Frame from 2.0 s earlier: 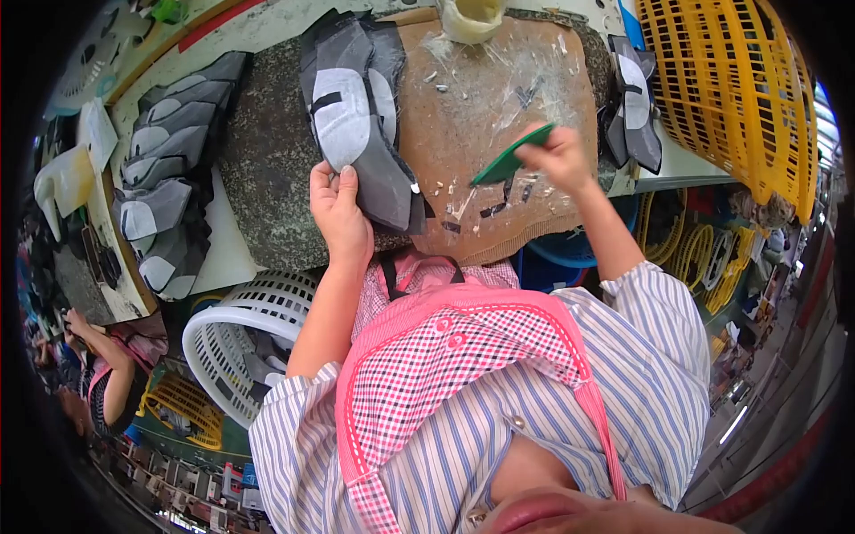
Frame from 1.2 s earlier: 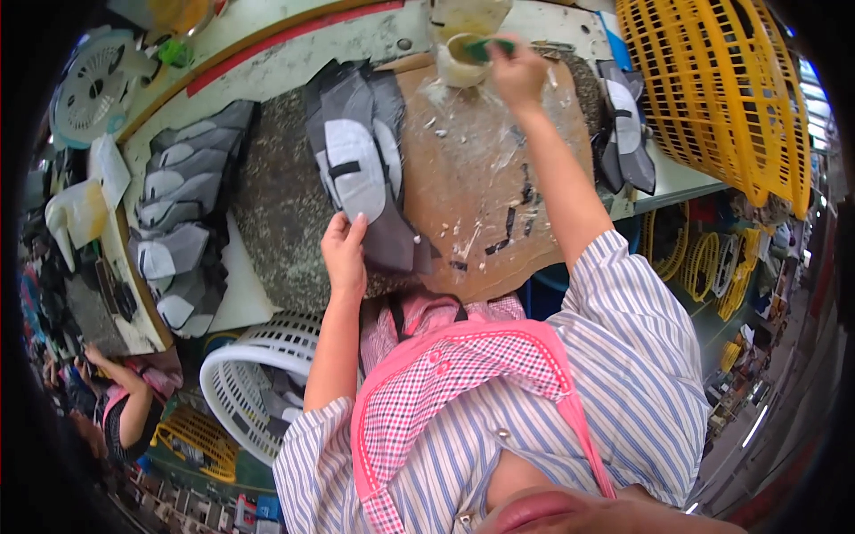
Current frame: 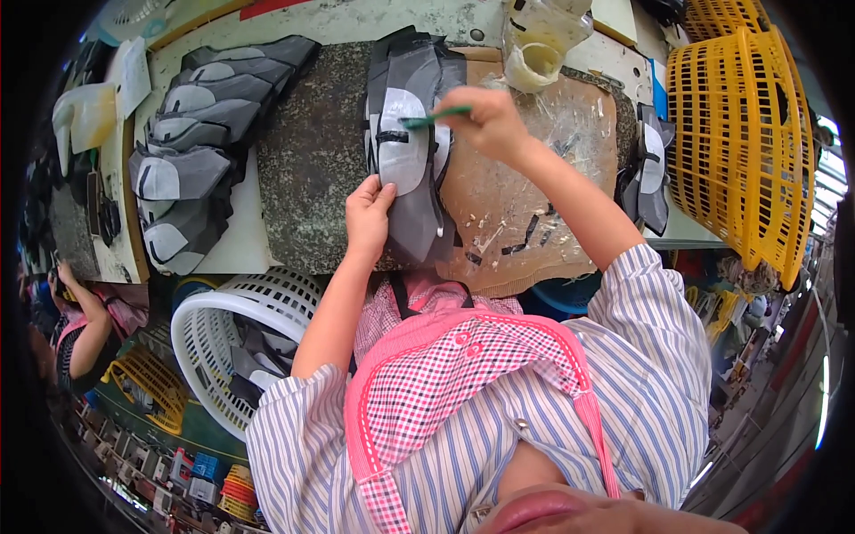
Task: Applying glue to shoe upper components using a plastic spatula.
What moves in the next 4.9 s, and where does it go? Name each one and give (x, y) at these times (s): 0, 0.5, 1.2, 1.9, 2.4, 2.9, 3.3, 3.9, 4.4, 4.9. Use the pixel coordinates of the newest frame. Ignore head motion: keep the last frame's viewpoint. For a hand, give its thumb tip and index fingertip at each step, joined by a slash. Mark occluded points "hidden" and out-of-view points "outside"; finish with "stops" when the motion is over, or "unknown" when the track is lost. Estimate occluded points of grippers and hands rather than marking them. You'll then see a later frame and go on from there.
green plastic spatula: (436, 116) (453, 208) (442, 181) (572, 66) (463, 70) (442, 87) (552, 67) (545, 101) (456, 121) (518, 112)
gray shoe upper with black loop: (405, 142) (405, 128) (82, 188) (177, 192) stops
gray shoe upper with pale patch: hidden hidden (382, 146) (396, 134) (409, 138) (398, 149) (401, 145) (426, 118) (413, 122) (412, 121)
left hand: (394, 185)/(400, 178) (383, 170)/(392, 166) (110, 202)/(107, 196) (390, 154)/(362, 126) (410, 161)/(370, 132) (392, 174)/(367, 153) (388, 162)/(388, 150) (409, 126)/(392, 111) (386, 140)/(388, 138) (383, 141)/(385, 139)
right hand: (452, 121)/(448, 115) (459, 200)/(454, 198) (450, 178)/(450, 175) (582, 63)/(582, 62) (468, 77)/(469, 76) (442, 89)/(447, 86) (560, 65)/(565, 70) (566, 98)/(556, 99) (464, 123)/(464, 123) (518, 118)/(520, 115)

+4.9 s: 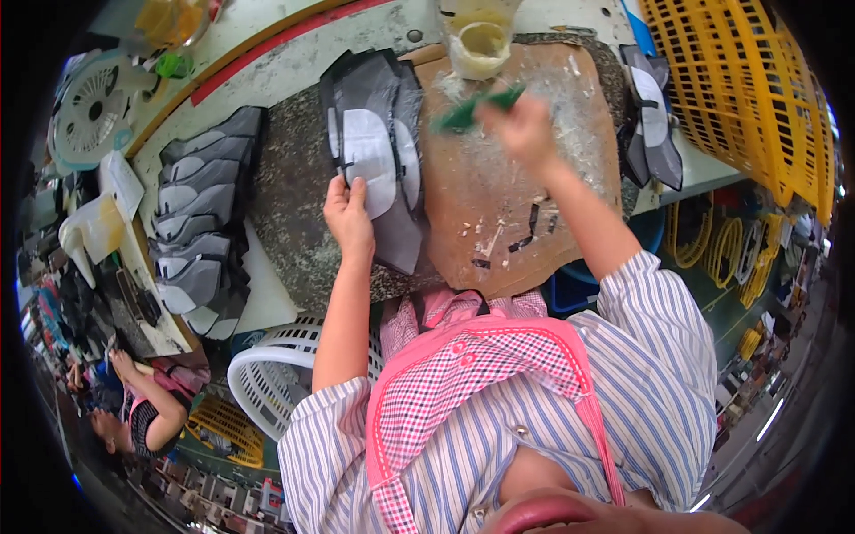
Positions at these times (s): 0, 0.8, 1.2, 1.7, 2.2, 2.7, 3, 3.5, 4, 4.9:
green plastic spatula: (477, 109) (430, 148) (441, 204) (471, 194) (426, 127) (404, 159) (385, 125) (411, 206) (448, 160) (468, 166)
gray shoe upper with pale patch: (371, 158) (378, 160) (381, 160) (378, 160) (382, 161) (376, 158) (388, 157) (378, 154) (373, 149) (197, 301)
left hand: (360, 177)/(362, 174) (385, 199)/(379, 194) (386, 198)/(381, 198) (385, 193)/(379, 195) (391, 200)/(384, 193) (392, 206)/(387, 195) (389, 205)/(383, 207) (376, 207)/(373, 201) (367, 201)/(377, 182) (211, 313)/(202, 331)
right hand: (480, 115)/(480, 111) (447, 146)/(444, 144) (448, 199)/(445, 198) (476, 200)/(472, 196) (434, 121)/(436, 118) (396, 165)/(410, 155) (401, 133)/(400, 123) (416, 209)/(416, 203) (448, 158)/(442, 150) (465, 147)/(467, 153)

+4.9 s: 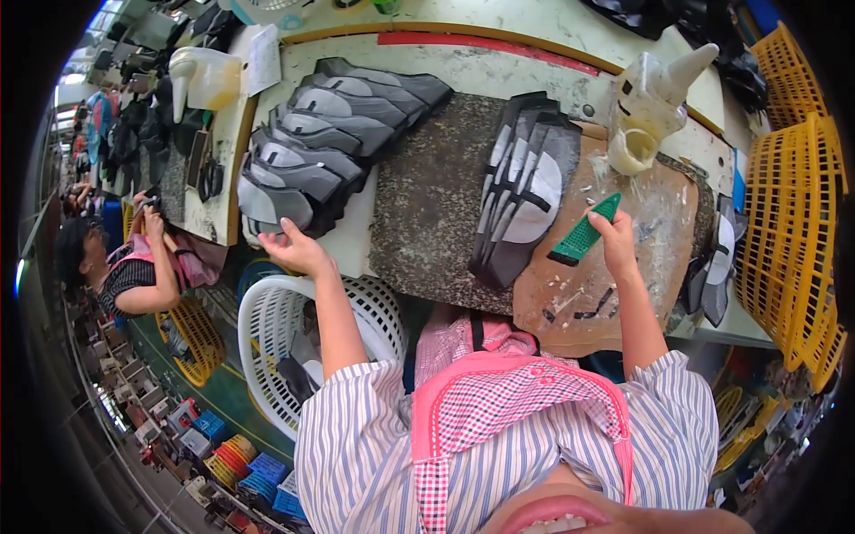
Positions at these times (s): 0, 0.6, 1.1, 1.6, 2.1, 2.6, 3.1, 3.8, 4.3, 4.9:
green plastic spatula: (585, 231) (626, 223) (628, 224) (614, 240) (655, 153) (674, 175) (554, 189) (646, 148) (652, 180) (543, 173)
gray shoe upper with black loop: (537, 198) (533, 200) (530, 204) (485, 113) (518, 198) (513, 200) (508, 202) (507, 202) (546, 136) (493, 189)
stack of gray shoe uppers: (505, 184) (495, 173) (484, 176) (443, 115) (485, 171) stops
left hand: (285, 223)/(262, 233) (509, 219)/(487, 190) (496, 222)/(476, 181) (450, 118)/(441, 89) (501, 227)/(489, 196) (509, 252)/(489, 219) (507, 263)/(480, 238) (501, 253)/(489, 251) (545, 131)/(538, 115) (485, 229)/(488, 226)
right hand: (591, 215)/(588, 220) (638, 223)/(635, 224) (640, 221)/(635, 221) (627, 228)/(622, 226) (664, 157)/(664, 156) (683, 171)/(681, 177) (564, 188)/(563, 183) (644, 143)/(649, 145) (666, 183)/(663, 184) (552, 168)/(552, 167)

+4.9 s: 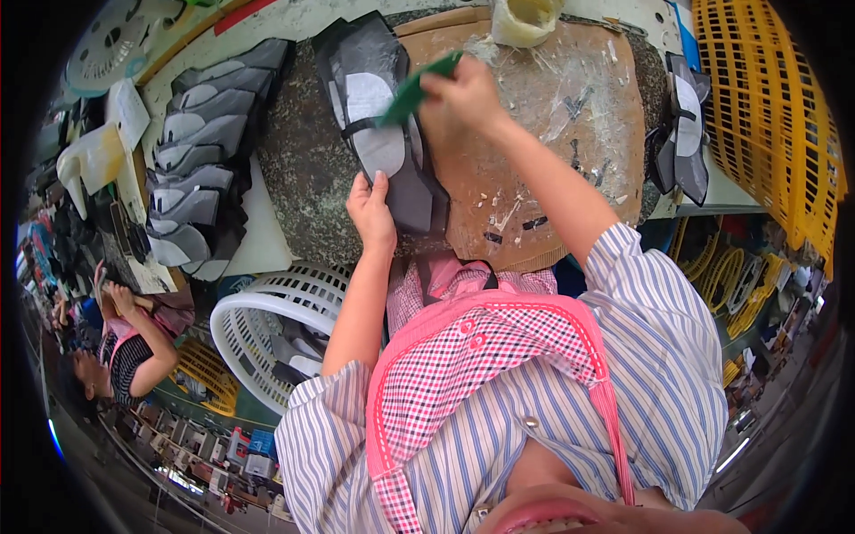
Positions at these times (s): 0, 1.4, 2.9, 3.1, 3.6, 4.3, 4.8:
green plastic spatula: (418, 89) (381, 96) (536, 13) (542, 13) (440, 50) (421, 49) (584, 34)
gray shoe upper with black loop: (378, 127) (384, 121) (192, 262) stops
gray shoe upper with black loop: (395, 156) (395, 156) (395, 156) (395, 156) (384, 135) (393, 128) (369, 145)
left hand: (383, 173)/(386, 169) (381, 170)/(387, 164) (300, 209)/(287, 198) (391, 175)/(359, 156) (413, 188)/(377, 166) (413, 181)/(382, 164) (377, 178)/(372, 170)
right hand: (425, 80)/(426, 79) (393, 96)/(397, 87) (547, 6)/(555, 9) (558, 7)/(566, 12) (454, 55)/(451, 49) (432, 40)/(437, 38) (579, 31)/(585, 45)

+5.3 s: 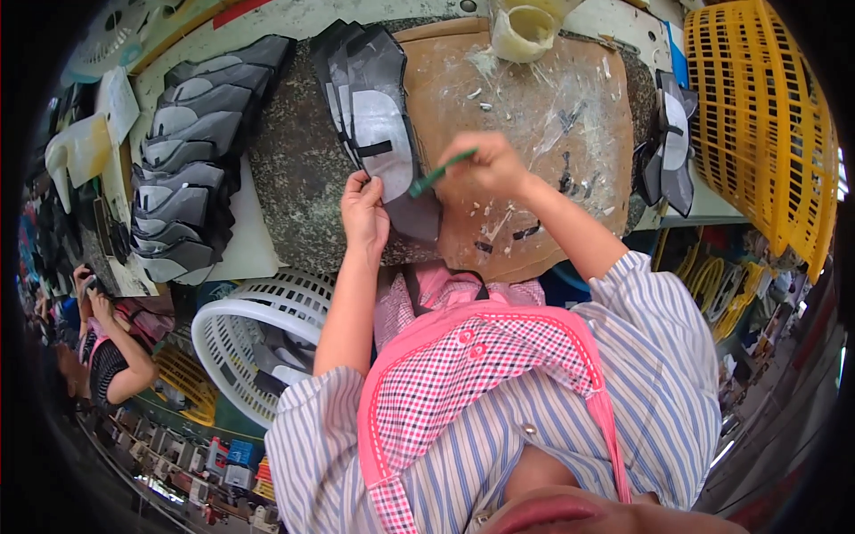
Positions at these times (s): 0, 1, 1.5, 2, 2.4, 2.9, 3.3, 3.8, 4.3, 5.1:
green plastic spatula: (442, 171) (470, 198) (414, 107) (457, 172) (466, 209) (450, 211) (461, 194) (560, 28) (551, 67) (435, 44)
gray shoe upper with black loop: (383, 144) (386, 140) (399, 135) (387, 140) (377, 136) (81, 340) (183, 249) (170, 272) stops
gray shoe upper with black loop: hidden hidden hidden hidden hidden (345, 152) (345, 152) (405, 118) (395, 136) (401, 127)
stack of gray shoe uppers: (343, 119) (343, 119) (343, 119) (343, 119) (343, 119) (343, 119) (343, 119) (360, 109) (357, 121) (362, 100)
left hand: (379, 177)/(371, 170) (380, 172)/(373, 168) (394, 174)/(395, 174) (389, 175)/(393, 175) (380, 171)/(390, 163) (98, 341)/(99, 336) (179, 267)/(181, 266) (391, 149)/(346, 133) (395, 156)/(353, 125) (404, 178)/(380, 157)
right hand: (457, 157)/(445, 154) (475, 195)/(471, 190) (422, 117)/(423, 109) (453, 147)/(463, 144) (452, 199)/(450, 178) (442, 193)/(423, 172) (455, 155)/(437, 148) (565, 27)/(565, 17) (567, 63)/(559, 53) (443, 38)/(444, 34)

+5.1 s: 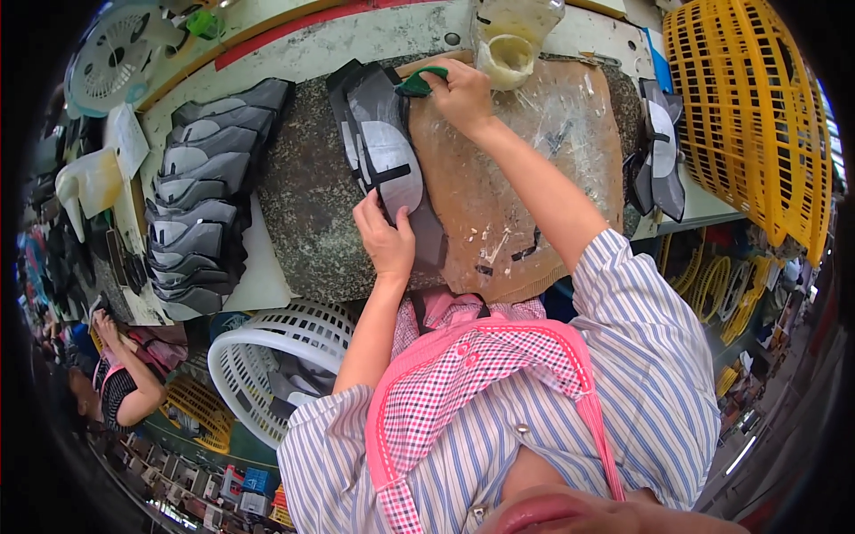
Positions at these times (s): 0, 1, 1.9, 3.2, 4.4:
green plastic spatula: (421, 83) (571, 64) (421, 133) (412, 130) (539, 67)
gray shoe upper with black loop: (393, 168) (386, 157) (385, 169) (386, 168) (182, 202)
left hand: (403, 211)/(379, 193) (384, 190)/(384, 167) (371, 194)/(373, 188) (389, 212)/(388, 199) (275, 189)/(225, 196)
right hand: (428, 76)/(428, 72) (582, 52)/(579, 58) (433, 156)/(429, 153) (397, 130)/(411, 121) (544, 71)/(544, 67)

